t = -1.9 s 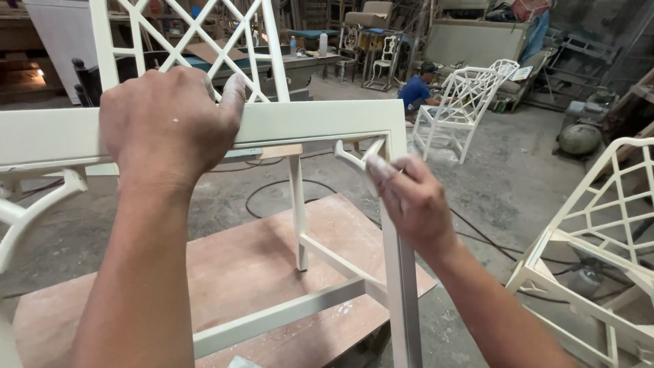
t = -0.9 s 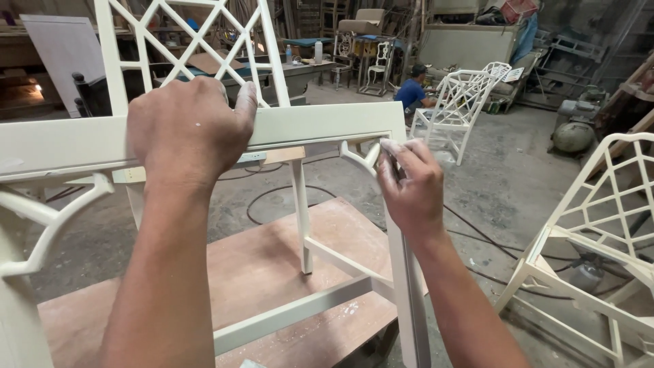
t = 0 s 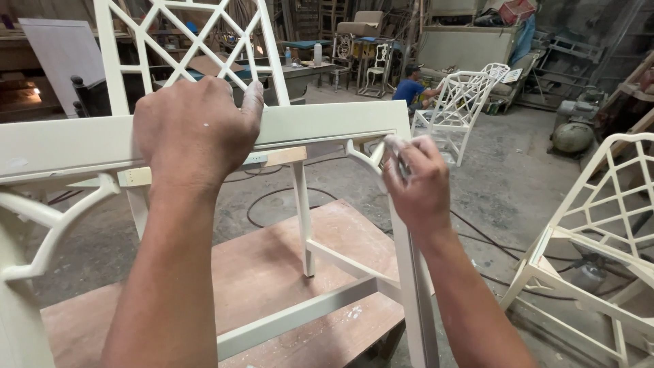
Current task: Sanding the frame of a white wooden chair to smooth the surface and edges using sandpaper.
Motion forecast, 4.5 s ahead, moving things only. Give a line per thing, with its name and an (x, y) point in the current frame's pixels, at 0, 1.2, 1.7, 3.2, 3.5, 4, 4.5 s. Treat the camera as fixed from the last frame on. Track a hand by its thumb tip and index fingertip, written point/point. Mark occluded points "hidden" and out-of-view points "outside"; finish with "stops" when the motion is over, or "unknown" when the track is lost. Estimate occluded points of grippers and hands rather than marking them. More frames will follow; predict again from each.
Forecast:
white wooden lattice-back chair: (255, 131) (262, 130) (264, 128) (254, 155) (236, 154) (252, 147) (252, 141)
worn gray folded sandpaper strip: (399, 158) (396, 160) (399, 161) (429, 114) (422, 107) (419, 105) (389, 110)
left hand: (254, 85)/(216, 133) (256, 84)/(217, 150) (256, 82)/(216, 147) (224, 106)/(186, 160) (382, 159)/(346, 146) (437, 94)/(399, 78) (405, 109)/(407, 109)
right hand: (390, 154)/(390, 140) (389, 154)/(391, 137) (390, 158)/(390, 142) (435, 92)/(420, 110) (429, 85)/(418, 105) (422, 89)/(415, 105) (427, 81)/(393, 107)

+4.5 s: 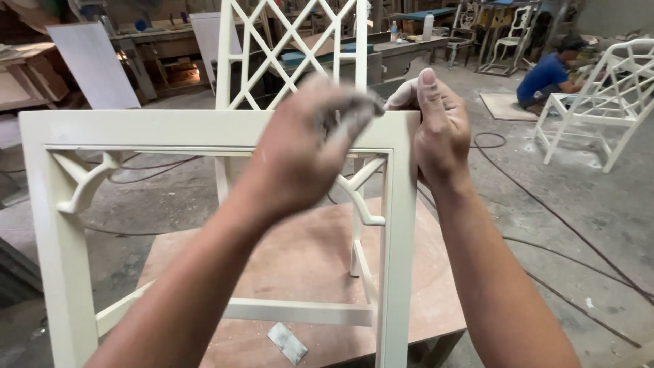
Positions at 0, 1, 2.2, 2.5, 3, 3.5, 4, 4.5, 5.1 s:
white wooden lattice-back chair: (230, 133) (247, 125) (250, 116) (253, 118) (247, 121) (248, 123) (246, 128) (246, 131) (255, 126)
worn gray folded sandpaper strip: (353, 110) (370, 153) (367, 147) (370, 148) (370, 149) (379, 152) (358, 163) (371, 157) (371, 157)
left hand: (366, 110)/(381, 109) (359, 166)/(379, 152) (366, 162)/(377, 150) (362, 168)/(380, 151) (367, 168)/(374, 167) (376, 168)/(377, 165) (364, 182)/(366, 179) (374, 161)/(365, 164) (373, 159)/(365, 168)
right hand: (428, 74)/(393, 103) (419, 69)/(396, 99) (417, 63)/(393, 93) (419, 66)/(396, 97) (410, 70)/(388, 96) stops

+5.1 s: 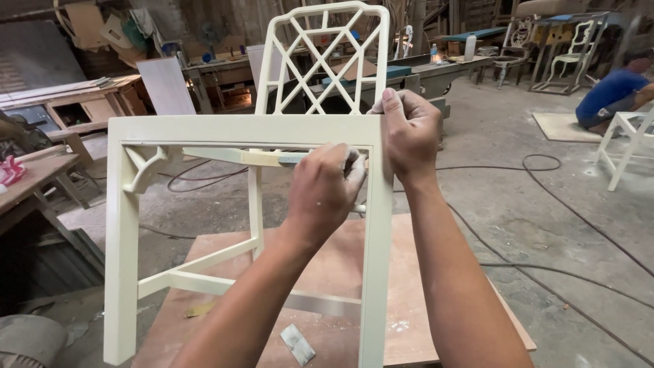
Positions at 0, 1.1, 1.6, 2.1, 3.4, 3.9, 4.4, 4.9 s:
white wooden lattice-back chair: (255, 132) (265, 128) (264, 127) (261, 128) (251, 129) (244, 133) stops
worn gray folded sandpaper strip: (354, 160) (351, 157) (342, 165) (353, 149) (348, 152) (339, 157) (348, 157) (349, 157)
left hand: (355, 162)/(348, 169) (357, 155)/(352, 162) (354, 165)/(349, 166) (360, 154)/(359, 161) (358, 150)/(345, 135) (343, 158)/(334, 143) (349, 160)/(344, 140) (357, 158)/(346, 146)

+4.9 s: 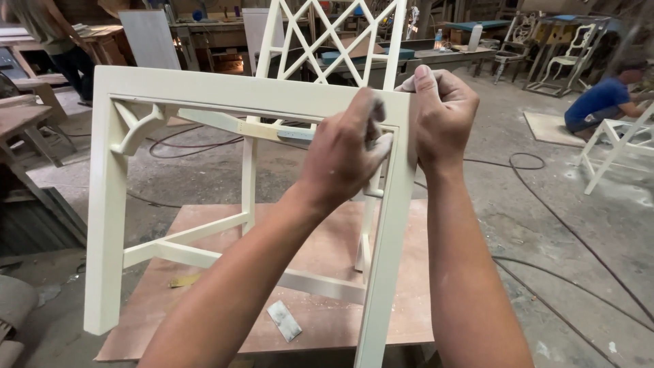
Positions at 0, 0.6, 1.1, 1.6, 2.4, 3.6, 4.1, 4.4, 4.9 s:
white wooden lattice-back chair: (261, 96) (252, 100) (244, 115) (242, 126) hidden hidden (223, 130) (210, 145) (210, 145)
worn gray folded sandpaper strip: (376, 136) (374, 138) (296, 193) (327, 198) (197, 336) (206, 329) hidden hidden hidden
black sandpaper with yellow backing: (185, 280) (185, 280) (185, 280) (185, 280) (185, 280) (181, 292) (245, 73) (335, 58) (310, 48)
left hand: (383, 137)/(377, 123) (348, 161)/(367, 150) (305, 195)/(295, 198) (323, 206)/(319, 209) (203, 337)/(204, 333) (172, 285)/(172, 283) (231, 95)/(225, 65) (307, 101)/(315, 47) (291, 110)/(311, 69)
right hand: (422, 65)/(404, 90) (422, 69)/(405, 91) (418, 85)/(405, 106) (416, 98)/(401, 116) unknown

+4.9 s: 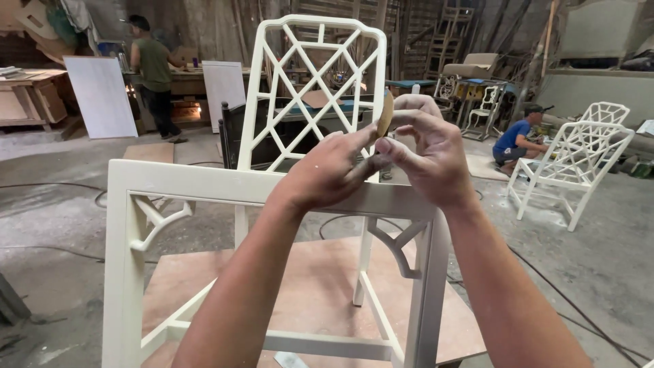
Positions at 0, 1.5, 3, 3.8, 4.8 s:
black sandpaper with yellow backing: (385, 114) (368, 138) (375, 147) (376, 146) (378, 155)
left hand: (393, 157)/(388, 129) (362, 126)/(364, 118) (361, 125)/(359, 121) (374, 137)/(367, 127) (375, 128)/(357, 156)
right hand: (374, 139)/(377, 118) (371, 147)/(371, 148) (378, 150)/(381, 164) (375, 154)/(378, 157) (377, 157)/(378, 162)

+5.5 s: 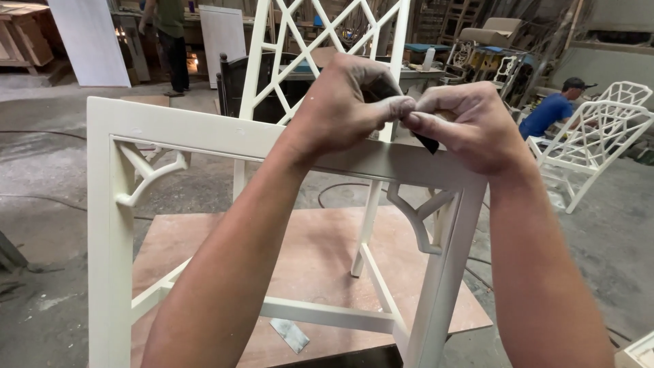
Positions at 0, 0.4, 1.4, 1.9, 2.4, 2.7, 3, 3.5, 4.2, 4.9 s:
black sandpaper with yellow backing: (414, 125) (406, 117) (393, 101) (397, 95) (435, 151) (454, 188) (458, 188) (445, 188) (443, 184) (443, 193)
left hand: (420, 106)/(404, 112) (416, 100)/(407, 116) (399, 76)/(392, 83) (402, 80)/(399, 81) (437, 160)/(436, 153) (453, 190)/(445, 195) (453, 197)/(461, 193) (445, 196)/(448, 196) (435, 195)/(451, 192) (436, 200)/(450, 197)
right hand: (407, 122)/(405, 120) (404, 120)/(404, 130) (407, 107)/(413, 128) (412, 102)/(413, 98) (437, 107)/(443, 140) (438, 104)/(431, 133) (441, 111)/(434, 132) (442, 109)/(435, 132) (438, 114)/(429, 134) (438, 117)/(430, 138)

